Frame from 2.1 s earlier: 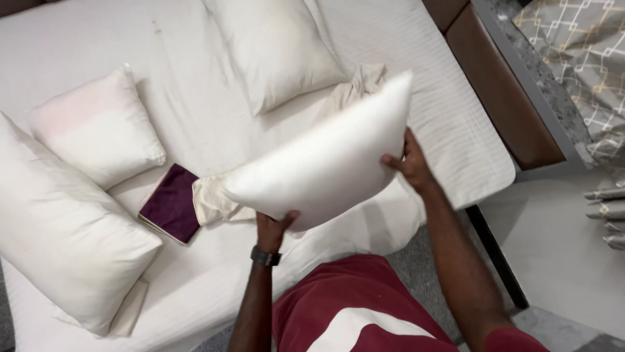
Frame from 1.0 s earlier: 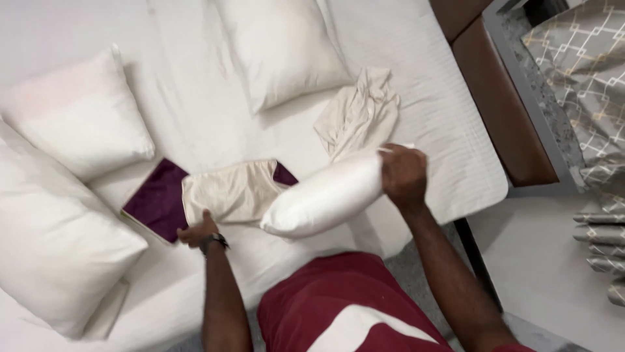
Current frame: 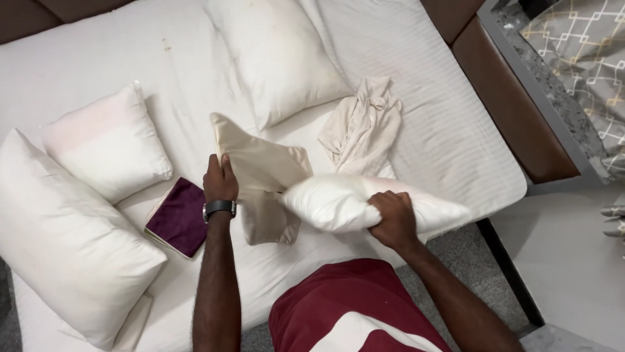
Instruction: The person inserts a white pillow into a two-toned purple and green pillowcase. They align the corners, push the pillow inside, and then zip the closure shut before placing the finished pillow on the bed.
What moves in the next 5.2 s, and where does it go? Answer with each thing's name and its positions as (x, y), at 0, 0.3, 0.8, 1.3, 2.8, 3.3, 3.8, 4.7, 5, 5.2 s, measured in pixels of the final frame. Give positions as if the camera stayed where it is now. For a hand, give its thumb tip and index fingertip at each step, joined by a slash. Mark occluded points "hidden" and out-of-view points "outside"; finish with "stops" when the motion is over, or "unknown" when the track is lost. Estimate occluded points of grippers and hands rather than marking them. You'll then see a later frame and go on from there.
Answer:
small white pillow with pink stain: (361, 203) (341, 203) (334, 229) (327, 224) (426, 214) (400, 223) (416, 234) (418, 283) (439, 269) (402, 264)
purple and green pillowcase with cream back: (262, 181) (263, 197) (252, 202) (232, 205) (224, 183) (208, 232) (210, 238) (231, 239) (228, 234) (224, 232)
left hand: (231, 157)/(225, 162) (267, 209)/(232, 195) (252, 247)/(232, 235) (232, 241)/(214, 218) (244, 178)/(234, 142) (219, 153)/(227, 119) (202, 259)/(194, 254) (253, 239)/(238, 227) (249, 238)/(235, 228) (235, 249)/(229, 244)
right hand: (360, 223)/(367, 205) (361, 231)/(372, 219) (365, 192)/(373, 188) (348, 188)/(353, 199) (426, 222)/(426, 208) (426, 232)/(423, 218) (417, 250)/(410, 236) (418, 328)/(408, 312) (402, 324)/(393, 309) (379, 298)/(370, 286)

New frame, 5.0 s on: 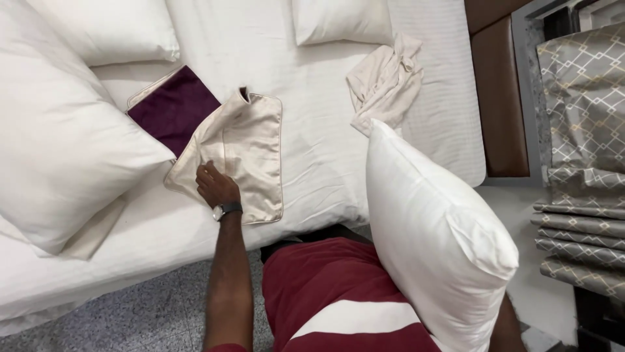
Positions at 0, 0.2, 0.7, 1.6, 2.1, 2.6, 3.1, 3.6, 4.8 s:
small white pillow with pink stain: (439, 235) (408, 225) (392, 210) (378, 204) (365, 196) (360, 192) (369, 190) (357, 179) (330, 171)
purple and green pillowcase with cream back: (236, 158) (221, 157) (238, 156) (325, 120) (332, 144) (335, 136) (343, 137) (312, 128) (290, 110)
left hand: (223, 174)/(209, 160) (200, 184)/(193, 177) (225, 128)/(221, 128) (346, 185)/(345, 167) (344, 229)/(338, 184) (337, 212)/(326, 188) (349, 208)/(333, 192) (294, 170)/(295, 158) (281, 153)/(265, 150)
right hand: (393, 280)/(384, 266) (378, 255)/(368, 242) (310, 172)/(299, 166) (349, 112)/(359, 112) (376, 114)/(374, 127) (379, 124)/(378, 134) (390, 122)/(390, 140) (356, 162)/(359, 143) (311, 139)/(311, 120)

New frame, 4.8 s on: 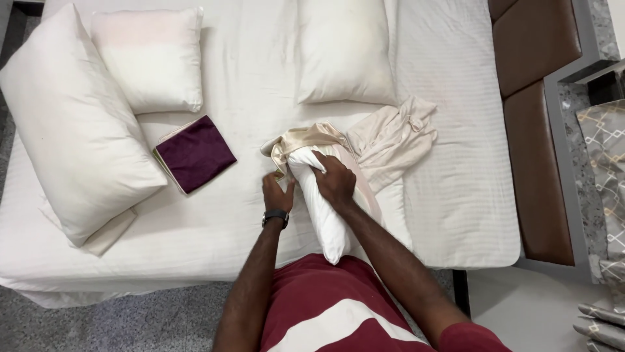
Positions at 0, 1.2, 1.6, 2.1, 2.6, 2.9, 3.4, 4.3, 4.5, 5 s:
small white pillow with pink stain: (332, 200) (327, 215) (314, 207) (300, 208) (294, 218) (292, 230) (276, 235) (258, 275) (264, 274) (263, 269)
purple and green pillowcase with cream back: (303, 142) (270, 166) (263, 166) (293, 132) (260, 134) (273, 153) (268, 173) (241, 212) (247, 210) (247, 209)
left hand: (294, 179)/(282, 175) (298, 209)/(264, 197) (267, 219)/(241, 213) (277, 184)/(259, 168) (284, 176)/(254, 163) (272, 179)/(256, 167) (244, 175)/(232, 166) (213, 227)/(203, 227) stops
right hand: (313, 167)/(314, 151) (292, 180)/(294, 172) (340, 174)/(357, 175) (295, 226)/(307, 201) (284, 168)/(283, 156) (292, 201)/(292, 204) (306, 199)/(300, 172) (304, 215)/(304, 212) (302, 215)/(306, 219) (305, 220)/(311, 223)

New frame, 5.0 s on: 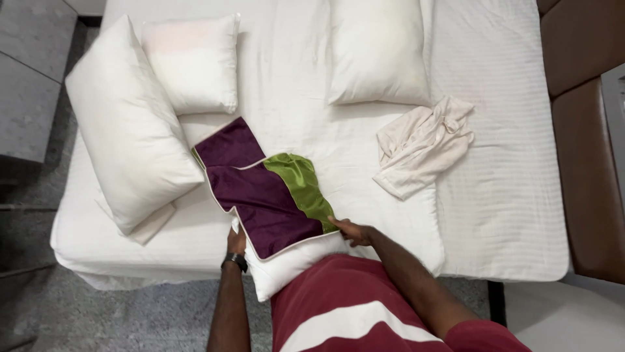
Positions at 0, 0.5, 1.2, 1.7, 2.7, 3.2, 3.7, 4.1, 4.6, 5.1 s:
small white pillow with pink stain: (288, 262) (297, 244) (309, 219) (304, 203) (312, 213) (320, 217) (328, 207) (314, 203) (331, 228) (339, 214)
purple and green pillowcase with cream back: (275, 203) (279, 185) (301, 149) (286, 139) (301, 146) (300, 148) (321, 155) (308, 145) (323, 179) (320, 160)
left hand: (244, 219)/(236, 217) (273, 235)/(276, 200) (267, 194)/(272, 193) (305, 201)/(271, 179) (309, 197)/(293, 193) (312, 199)/(298, 210) (316, 212)/(307, 203) (284, 202)/(279, 192) (284, 239)/(284, 239) (313, 216)/(300, 195)
right hand: (330, 216)/(337, 220) (319, 219)/(321, 213) (331, 186)/(331, 179) (302, 158)/(303, 147) (304, 187)/(311, 165) (316, 166)/(315, 160) (352, 171)/(366, 158) (348, 169)/(347, 164) (365, 194)/(373, 192) (362, 175)/(361, 177)

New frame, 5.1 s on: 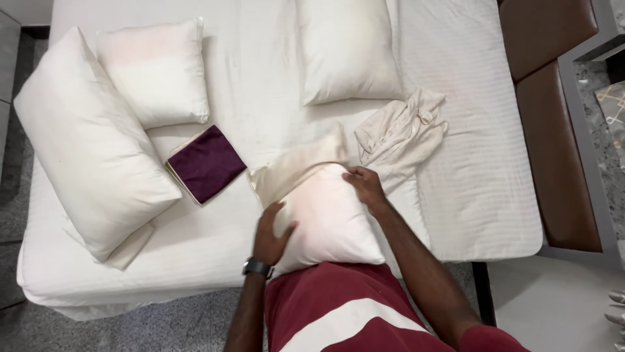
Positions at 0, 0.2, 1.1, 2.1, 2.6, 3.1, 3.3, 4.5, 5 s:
small white pillow with pink stain: (322, 217) (314, 215) (293, 208) (295, 219) (306, 248) (329, 238) (341, 238) (337, 215) (278, 204)
purple and green pillowcase with cream back: (298, 164) (286, 151) (271, 144) (271, 157) (298, 183) (296, 188) (297, 193) (325, 165) (319, 171)
left hand: (296, 223)/(281, 202) (322, 213)/(295, 182) (277, 196)/(282, 167) (270, 192)/(265, 171) (269, 217)/(269, 217) (283, 228)/(272, 240) (289, 246)/(273, 255) (280, 250)/(293, 248) (286, 241)/(293, 240)
right hand: (342, 175)/(341, 177) (304, 186)/(300, 185) (288, 167)/(291, 166) (322, 205)/(307, 187) (298, 235)/(298, 226) (351, 180)/(365, 180) (357, 197)/(368, 202) (373, 146)/(374, 137) (296, 231)/(304, 195)

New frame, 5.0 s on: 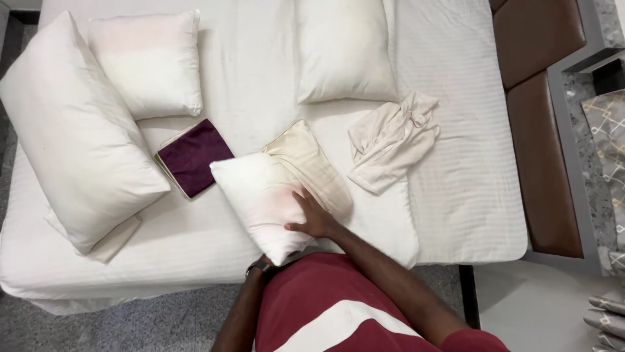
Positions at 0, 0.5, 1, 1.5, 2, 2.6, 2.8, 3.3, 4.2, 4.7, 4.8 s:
small white pillow with pink stain: (269, 200) (267, 200) (289, 202) (311, 197) (319, 185) (371, 187) (376, 190) (373, 190) (334, 191) (320, 201) (318, 200)
purple and green pillowcase with cream back: (311, 168) (308, 165) (326, 166) (309, 139) (338, 150) (329, 131) (347, 127) (341, 132) (323, 142) (317, 150) (316, 150)
left hand: (276, 238)/(283, 237) (247, 210)/(233, 217) (285, 207)/(282, 205) (310, 215)/(300, 211) (313, 216)/(317, 222) (341, 167)/(337, 161) (344, 162)/(338, 154) (342, 163)/(344, 166) (315, 166)/(306, 166) (291, 178)/(284, 181) (292, 178)/(284, 181)
right hand: (286, 228)/(295, 191) (305, 200)/(314, 187) (322, 191)/(324, 192) (329, 145)/(326, 134) (279, 194)/(288, 158) (371, 154)/(379, 136) (383, 169)/(391, 149) (370, 174)/(394, 137) (319, 177)/(318, 163) (296, 196)/(294, 175) (295, 191)/(294, 174)

